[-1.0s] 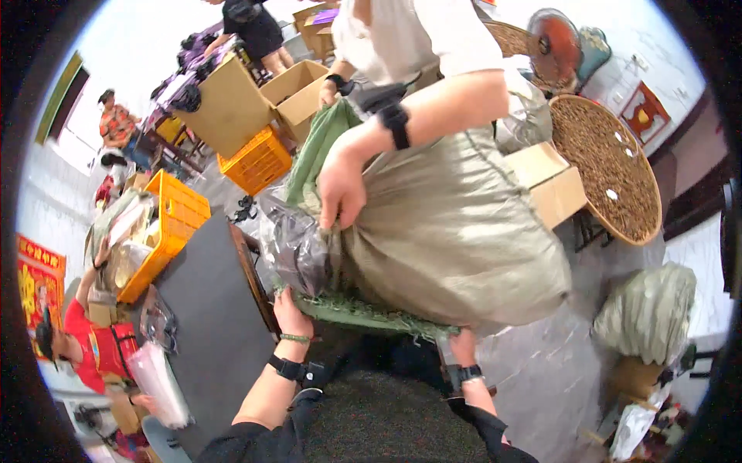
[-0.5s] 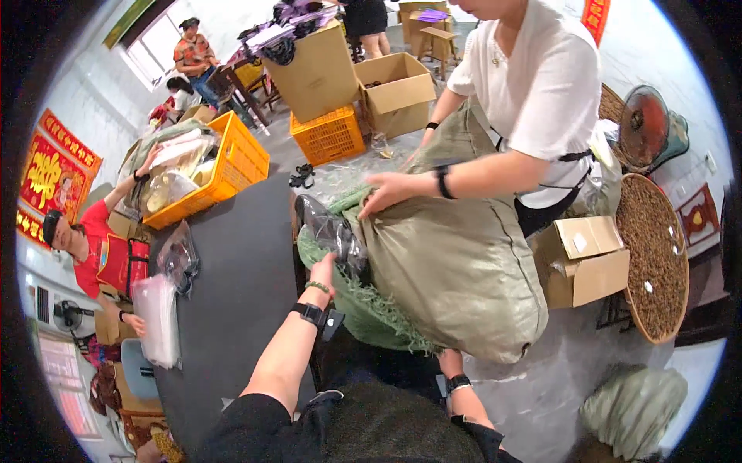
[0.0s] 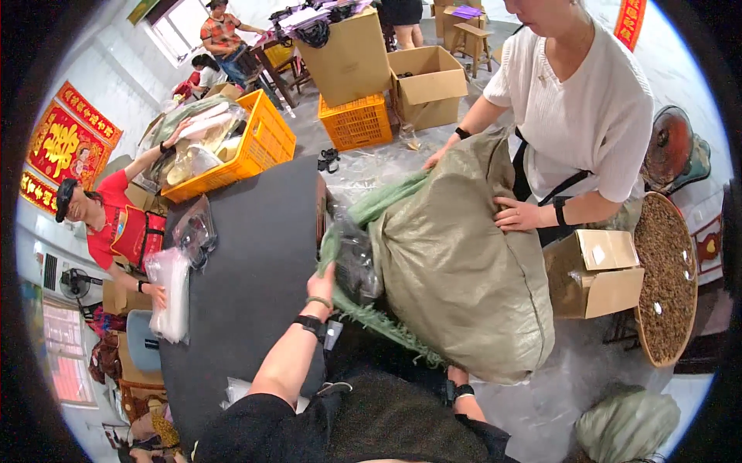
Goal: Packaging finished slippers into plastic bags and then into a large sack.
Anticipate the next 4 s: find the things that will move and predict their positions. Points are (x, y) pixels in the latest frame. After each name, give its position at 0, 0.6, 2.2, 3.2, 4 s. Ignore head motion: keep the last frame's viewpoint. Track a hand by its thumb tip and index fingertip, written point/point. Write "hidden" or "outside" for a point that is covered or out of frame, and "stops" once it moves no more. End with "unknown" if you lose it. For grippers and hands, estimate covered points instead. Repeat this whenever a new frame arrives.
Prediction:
green woven sack with frayed rim: (365, 310) (360, 334) (402, 326) (390, 328) (380, 333)
left hand: (333, 264)/(330, 267) (306, 277)/(311, 272) (291, 291)/(290, 284) (299, 284)/(299, 277) (308, 284)/(307, 278)
right hand: (446, 366)/(448, 358) (476, 393)/(481, 383) (539, 320)/(543, 320) (542, 329)/(542, 324) (528, 322)/(518, 320)

